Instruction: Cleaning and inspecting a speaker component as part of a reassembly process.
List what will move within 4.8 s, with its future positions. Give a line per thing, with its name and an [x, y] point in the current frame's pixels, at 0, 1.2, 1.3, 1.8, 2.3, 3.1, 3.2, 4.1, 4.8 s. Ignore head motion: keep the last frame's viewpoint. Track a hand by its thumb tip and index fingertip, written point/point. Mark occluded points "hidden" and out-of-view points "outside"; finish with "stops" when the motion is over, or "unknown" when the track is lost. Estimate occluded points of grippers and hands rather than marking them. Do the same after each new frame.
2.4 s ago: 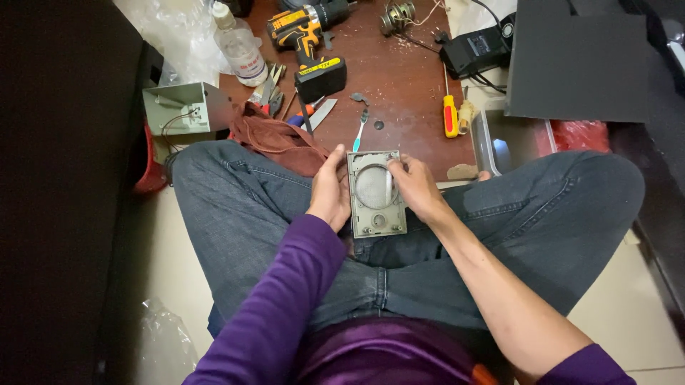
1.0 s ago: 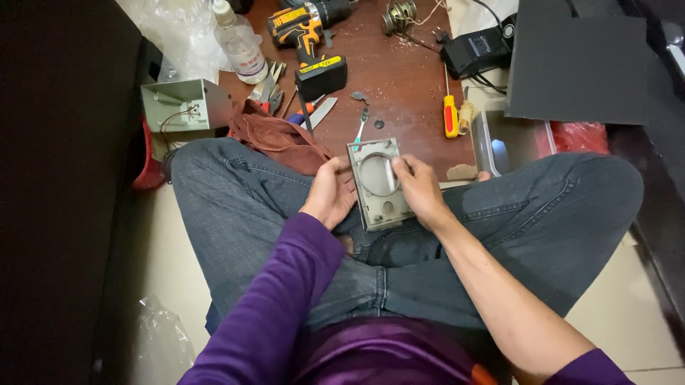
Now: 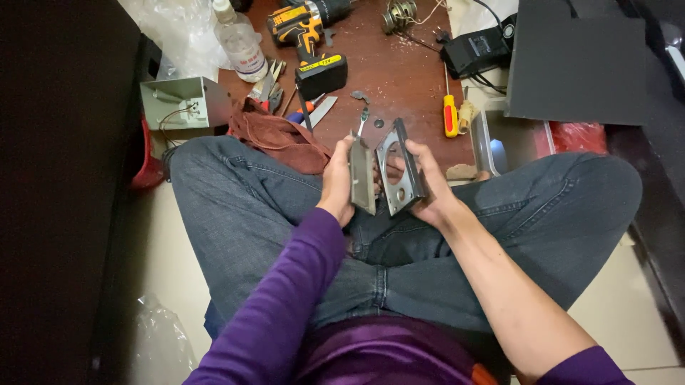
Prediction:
gray metal mesh speaker grille: [362, 176] [378, 171] [377, 174] [372, 179] [374, 177] [360, 172] [370, 171] [383, 163] [374, 168]
speaker front panel with round cutout: [399, 168] [388, 169] [386, 171] [382, 179] [377, 184] [403, 167] [400, 169] [406, 150] [399, 167]
left hand: [355, 139]/[365, 152] [378, 139]/[365, 154] [374, 139]/[363, 154] [369, 143]/[373, 153] [352, 149]/[371, 149] [359, 139]/[352, 135] [376, 140]/[358, 137] [385, 133]/[371, 130] [363, 133]/[362, 137]
right hand: [409, 138]/[382, 156] [392, 154]/[378, 163] [380, 152]/[384, 158] [363, 168]/[392, 155] [354, 184]/[397, 151] [420, 155]/[413, 145] [439, 144]/[412, 141] [408, 120]/[404, 128] [408, 141]/[401, 141]

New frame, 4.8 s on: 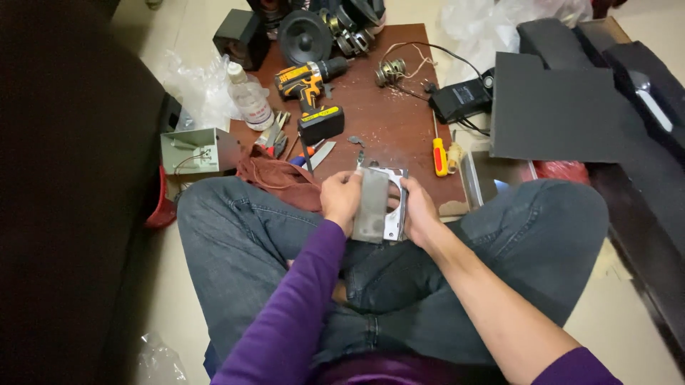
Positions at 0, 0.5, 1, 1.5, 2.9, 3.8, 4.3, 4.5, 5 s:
gray metal mesh speaker grille: [370, 205] [381, 213] [384, 221] [381, 227] [383, 201] [384, 200] [383, 204] [386, 201] [389, 204]
speaker front panel with round cutout: [394, 204] [397, 222] [394, 226] [383, 229] [378, 206] stops
left hand: [359, 174]/[358, 177] [364, 178]/[362, 177] [382, 192]/[371, 190] [372, 181]/[375, 196] [358, 164]/[366, 169] [361, 163]/[369, 167] [366, 166]/[372, 172] [374, 160]/[372, 168] [358, 181]/[371, 177]
right hand: [401, 180]/[395, 180] [404, 184]/[385, 191] [412, 176]/[403, 177] [393, 182]/[395, 182] [359, 208]/[390, 173] [359, 210]/[392, 176] [360, 207]/[390, 177] [361, 203]/[391, 175] [366, 202]/[394, 178]

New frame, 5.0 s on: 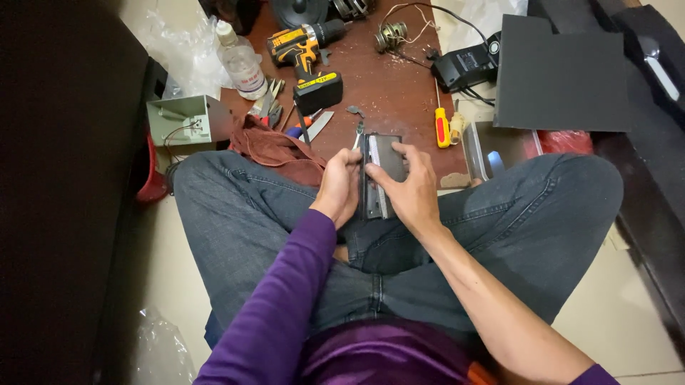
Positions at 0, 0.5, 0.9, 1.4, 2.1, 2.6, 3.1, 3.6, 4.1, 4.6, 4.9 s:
gray metal mesh speaker grille: [389, 172] [387, 174] [393, 183] [395, 185] [389, 187] [387, 187] [379, 192] [374, 184] [374, 185] [373, 180] [373, 176]
speaker front panel with round cutout: [375, 178] [377, 181] [381, 184] [380, 186] [378, 188] [373, 189] [377, 193] [373, 186] [373, 188] [375, 184] [378, 179]
left hand: [356, 149]/[370, 146] [359, 158]/[366, 153] [361, 161]/[363, 158] [360, 165]/[365, 163] [362, 165]/[362, 163] [354, 168]/[363, 169] [366, 166]/[364, 171] [362, 159]/[363, 160] [365, 160]/[360, 161] [367, 155]/[360, 157] [375, 168]/[360, 171]
right hand: [366, 170]/[394, 145] [367, 165]/[390, 147] [369, 162]/[385, 156] [369, 165]/[385, 161] [368, 169]/[381, 172] [367, 166]/[382, 163] [362, 183]/[398, 154] [386, 156]/[384, 156] [388, 157]/[389, 160] [386, 152]/[389, 154] [386, 149]/[389, 148]

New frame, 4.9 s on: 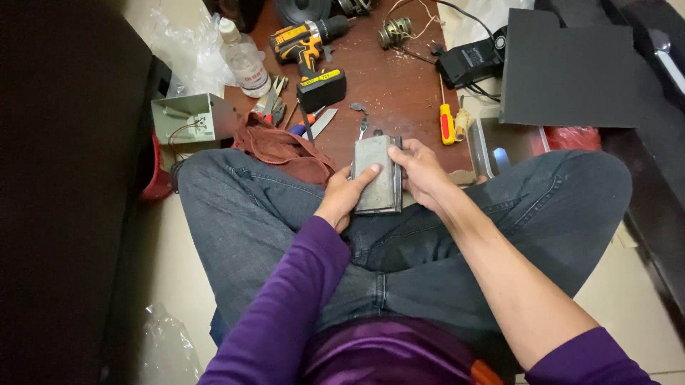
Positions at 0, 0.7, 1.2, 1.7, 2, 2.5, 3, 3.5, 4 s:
gray metal mesh speaker grille: [375, 173] [376, 173] [379, 166] [379, 167] [381, 167] [364, 160] [358, 166] [363, 168] [372, 169]
speaker front panel with round cutout: [380, 176] [385, 177] [388, 173] [389, 173] [397, 173] [409, 153] [435, 152] stops
left hand: [376, 165]/[362, 168] [379, 169]/[355, 154] [402, 183]/[376, 147] [401, 178]/[375, 147] [391, 180]/[369, 163] [356, 144]/[367, 154] [351, 157]/[360, 161] [365, 166]/[356, 161] [376, 174]/[359, 162]
right hand: [388, 146]/[391, 145] [394, 154]/[394, 154] [404, 148]/[405, 146] [403, 149]/[403, 146] [398, 156]/[397, 149] [433, 139]/[437, 140] [420, 148]/[424, 148] [375, 180]/[370, 181] [376, 187]/[378, 193]

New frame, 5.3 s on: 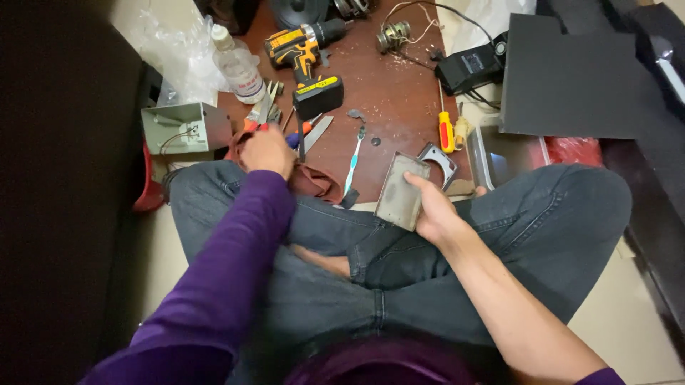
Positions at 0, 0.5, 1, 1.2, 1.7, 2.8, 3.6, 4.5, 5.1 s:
gray metal mesh speaker grille: [402, 191] [402, 190] [404, 191] [404, 190] [406, 191] [409, 190] [415, 198] [420, 199] [421, 189]
red-and-black handled pliers: [260, 114] [259, 110] [251, 122] [251, 120] [243, 99] [351, 204] [347, 208] [358, 197] [377, 188]
left hand: [282, 150]/[275, 139] [259, 140]/[250, 126] [260, 140]/[263, 149] [262, 143]/[262, 148] [257, 96]/[256, 112] [349, 195]/[349, 192] [349, 208]/[343, 201] [364, 220]/[370, 209] [361, 208]/[358, 197]
right hand: [403, 167]/[405, 178] [404, 166]/[407, 176] [404, 165]/[407, 176] [405, 163]/[405, 176] [407, 170]/[403, 177] [412, 170]/[394, 169] [424, 163]/[406, 166] [416, 167]/[411, 176] [476, 145]/[412, 154]

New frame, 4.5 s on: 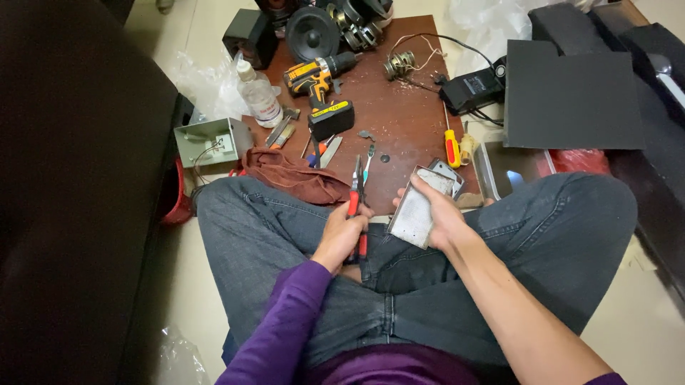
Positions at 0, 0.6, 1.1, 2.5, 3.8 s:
red-and-black handled pliers: [358, 201] [374, 192] [377, 205] stops
left hand: [366, 227]/[372, 217] [363, 215]/[360, 205] [367, 224]/[365, 219] [363, 228]/[358, 219] [362, 223]/[360, 215]
right hand: [414, 177]/[411, 187] [467, 155]/[410, 166] [454, 158]/[404, 172] [439, 162]/[400, 181] [447, 159]/[405, 175]

